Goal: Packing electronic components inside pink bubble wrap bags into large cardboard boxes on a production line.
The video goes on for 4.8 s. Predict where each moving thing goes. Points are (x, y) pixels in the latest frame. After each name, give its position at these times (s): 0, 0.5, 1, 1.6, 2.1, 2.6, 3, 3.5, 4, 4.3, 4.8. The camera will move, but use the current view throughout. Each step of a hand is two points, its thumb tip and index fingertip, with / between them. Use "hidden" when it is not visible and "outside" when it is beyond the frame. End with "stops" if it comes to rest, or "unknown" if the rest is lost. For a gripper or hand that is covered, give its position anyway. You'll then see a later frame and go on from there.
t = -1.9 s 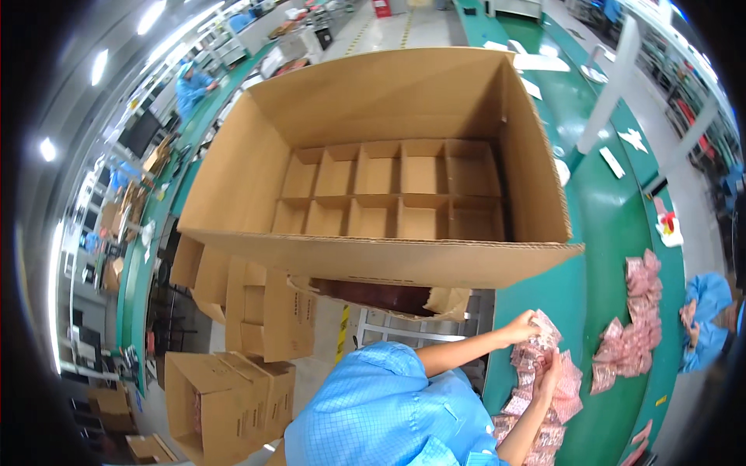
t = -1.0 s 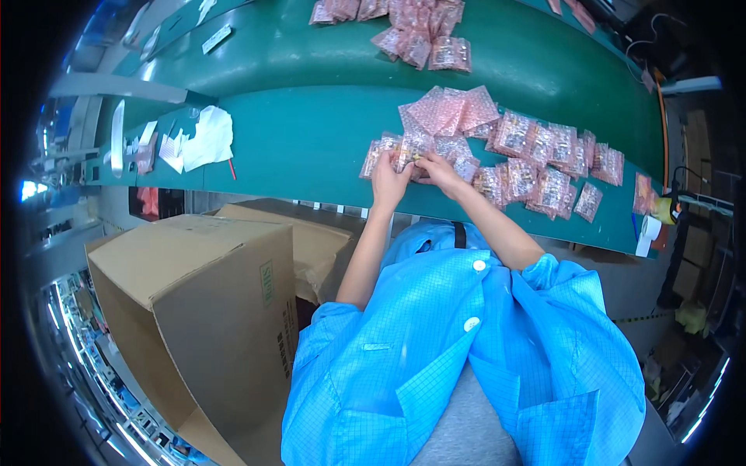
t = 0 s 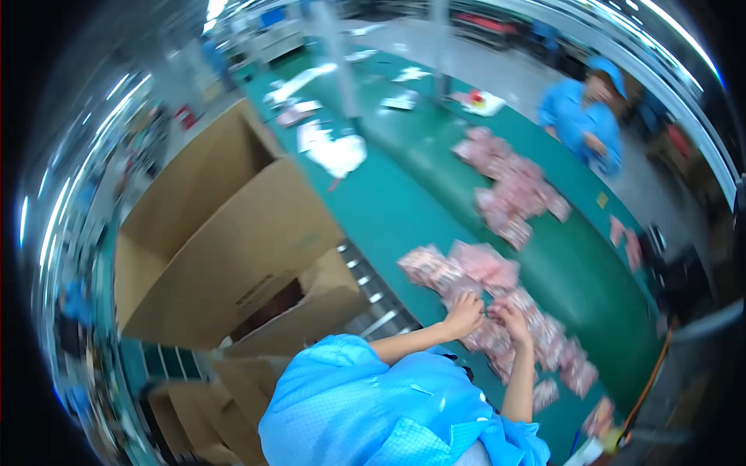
left hand: (478, 321)/(479, 308) (539, 410)/(532, 411) (576, 409)/(569, 411) (575, 399)/(568, 402) (577, 404)/(568, 408) (560, 400)/(552, 405) (533, 379)/(530, 384) (483, 333)/(481, 323) (488, 341)/(490, 327) (509, 361)/(512, 341) (508, 368)/(509, 341)

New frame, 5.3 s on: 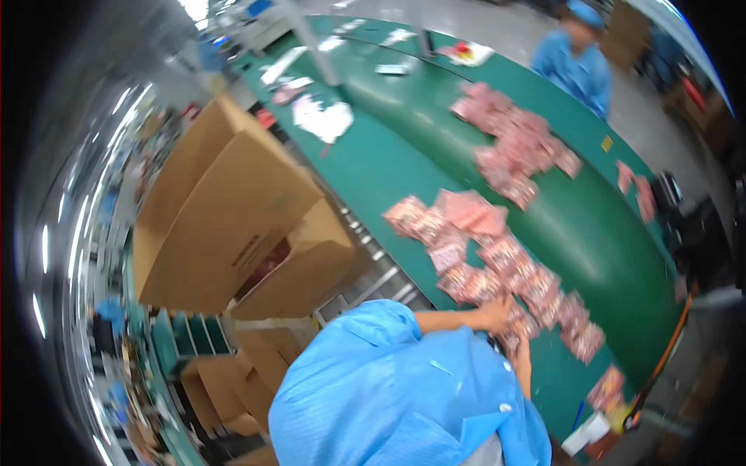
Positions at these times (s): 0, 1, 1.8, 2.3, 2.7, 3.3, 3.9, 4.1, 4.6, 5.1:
bunch of pink bagged circuit boards: (513, 324) (517, 331) (520, 334) (513, 331) (517, 334) (512, 341) (510, 344) (511, 353) (464, 339) (393, 315)
left hand: (512, 330)/(508, 296) (505, 330)/(510, 301) (504, 335)/(504, 302) (506, 333)/(504, 315) (500, 340)/(512, 312) (503, 345)/(513, 322) (510, 344)/(503, 320) (499, 354)/(500, 324) (444, 342)/(461, 311) (195, 227)/(179, 197)
right hand: (514, 330)/(511, 321) (523, 343)/(519, 340) (532, 346)/(529, 339) (515, 335)/(528, 332) (507, 348)/(537, 338) (514, 347)/(524, 331) (523, 349)/(519, 336) (543, 367)/(525, 336) (501, 349)/(471, 324) (451, 317)/(403, 283)

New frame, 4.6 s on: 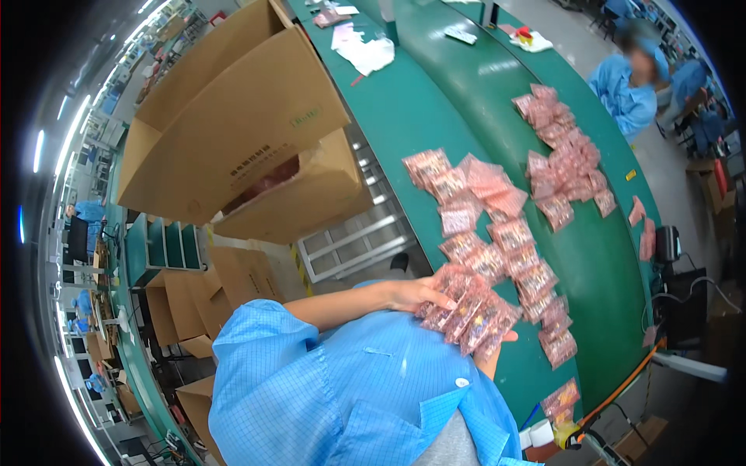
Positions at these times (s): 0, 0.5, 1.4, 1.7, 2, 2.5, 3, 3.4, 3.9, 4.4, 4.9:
cardboard box with dividers: (227, 122) (226, 113) (225, 295) (281, 325) (316, 285) (342, 267) (347, 249) stops
bunch of pink bagged circuit boards: (469, 310) (413, 268) (420, 361) (422, 382) (416, 383) (423, 371) (414, 327) (467, 333) (487, 329) (484, 318) (476, 321)
left hand: (453, 308)/(472, 280) (209, 113)/(200, 76) (184, 426)/(165, 418) (283, 397)/(266, 385) (336, 361)/(335, 352) (370, 308)/(379, 300) (393, 288)/(414, 294) (466, 326)/(473, 308) (483, 330)/(492, 307) (486, 320)/(494, 300) (468, 322)/(495, 310)
right hand: (496, 331)/(469, 296) (462, 284)/(425, 233) (479, 357)/(424, 354) (479, 384)/(445, 377) (468, 387)/(417, 369) (463, 368)/(432, 345) (456, 326)/(441, 308) (486, 340)/(473, 327) (496, 344)/(502, 333) (499, 326)/(505, 316) (472, 331)/(502, 320)

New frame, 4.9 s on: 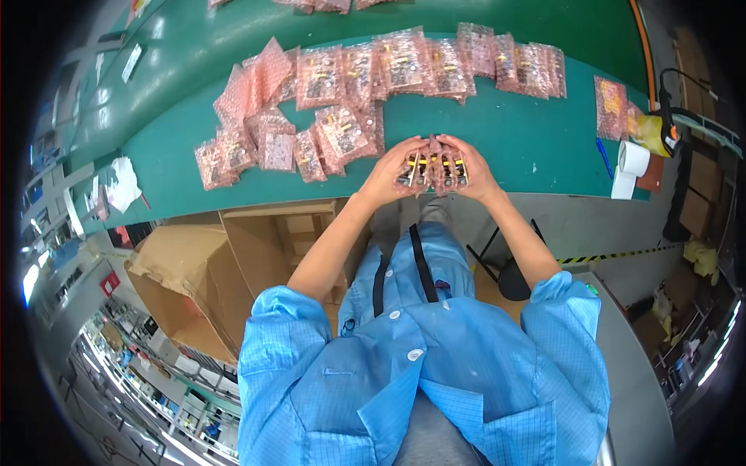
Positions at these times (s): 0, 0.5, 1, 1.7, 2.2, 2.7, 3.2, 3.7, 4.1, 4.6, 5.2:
bunch of pink bagged circuit boards: (432, 167) (309, 260) (311, 200) (295, 224) (296, 202) stops
bunch of pink bagged circuit boards: (338, 140) (338, 140) (338, 140) (338, 140) (337, 133) (341, 134) (335, 145) (353, 143) (369, 132) (382, 149) (375, 148)
left hand: (424, 185)/(425, 143) (299, 270)/(288, 256) (295, 200)/(289, 192) (297, 217)/(290, 212) (341, 158)/(304, 150) (347, 152)/(309, 149) (352, 143)/(324, 147) (364, 147)/(329, 154) (342, 146)/(338, 140) (374, 155)/(378, 144) (370, 156)/(363, 140)
right hand: (441, 182)/(448, 137) (304, 270)/(317, 236) (311, 197)/(315, 196) (312, 252)/(313, 251) (361, 131)/(384, 119) (344, 135)/(375, 109) (332, 142)/(338, 125) (361, 135)/(360, 111) (396, 129)/(388, 120) (393, 138)/(391, 118) (391, 152)/(411, 110)

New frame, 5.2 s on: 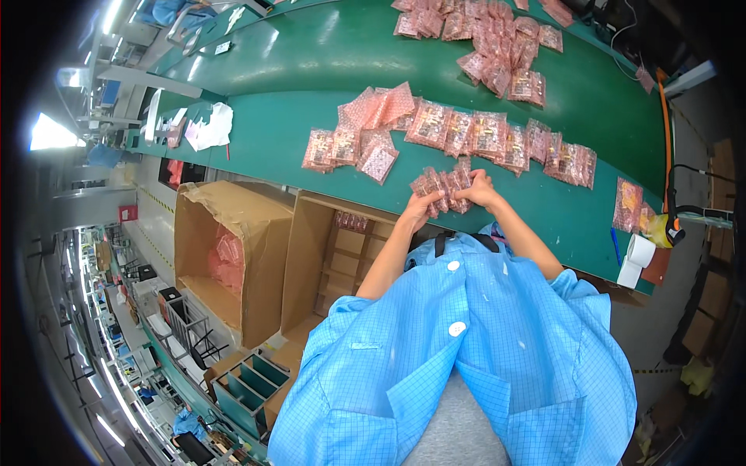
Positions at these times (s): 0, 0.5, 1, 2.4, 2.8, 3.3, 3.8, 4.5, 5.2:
bunch of pink bagged circuit boards: (444, 189) (452, 199) (440, 194) (387, 233) (380, 232) stops
bunch of pink bagged circuit boards: (571, 162) (571, 162) (571, 162) (571, 162) (571, 162) (571, 162) (566, 155) (537, 214) (498, 209)
single pink bagged circuit board: (378, 161) (378, 161) (378, 161) (378, 161) (378, 161) (374, 148) (421, 180) (407, 178) (407, 178)
left hand: (440, 192)/(437, 181) (437, 218)/(427, 180) (437, 212)/(423, 183) (386, 236)/(377, 224) (398, 267)/(403, 260) (385, 173)/(369, 153) (420, 182)/(416, 180) (489, 195)/(486, 194) (483, 216)/(491, 183)
right hand: (453, 198)/(474, 174) (468, 216)/(475, 175) (452, 211)/(449, 177) (404, 227)/(411, 223) (375, 259)/(371, 259) (538, 188)/(540, 185) (558, 159)/(589, 166) (529, 218)/(552, 211) (500, 231)/(517, 195)

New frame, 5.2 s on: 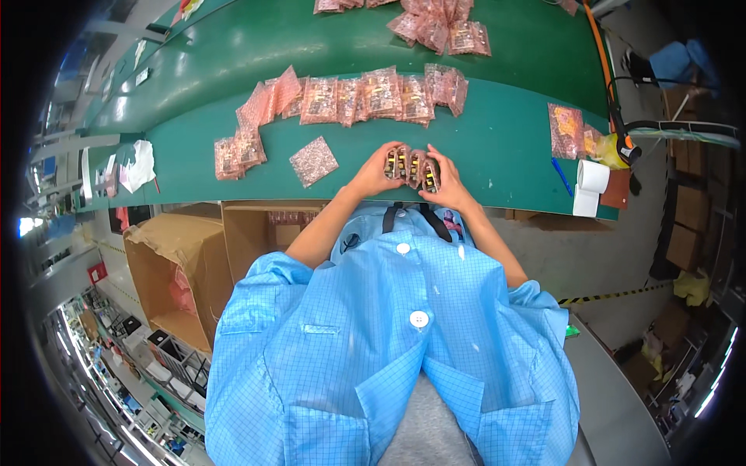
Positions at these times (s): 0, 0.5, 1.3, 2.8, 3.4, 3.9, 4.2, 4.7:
bunch of pink bagged circuit boards: (411, 168) (413, 171) (421, 160) (390, 164) (386, 175) (392, 177) (409, 174) (409, 171)
left hand: (402, 178)/(401, 141) (418, 163)/(397, 149) (412, 143)/(395, 134) (382, 173)/(380, 151) (361, 172)/(371, 162) (372, 167)/(384, 165) (389, 156)/(395, 159) (401, 158)/(408, 165)
right hand: (423, 190)/(432, 147) (422, 159)/(435, 150) (435, 137)/(432, 140) (401, 181)/(408, 145) (392, 183)/(383, 165) (390, 177)/(385, 166) (401, 168)/(400, 155) (412, 162)/(414, 154)

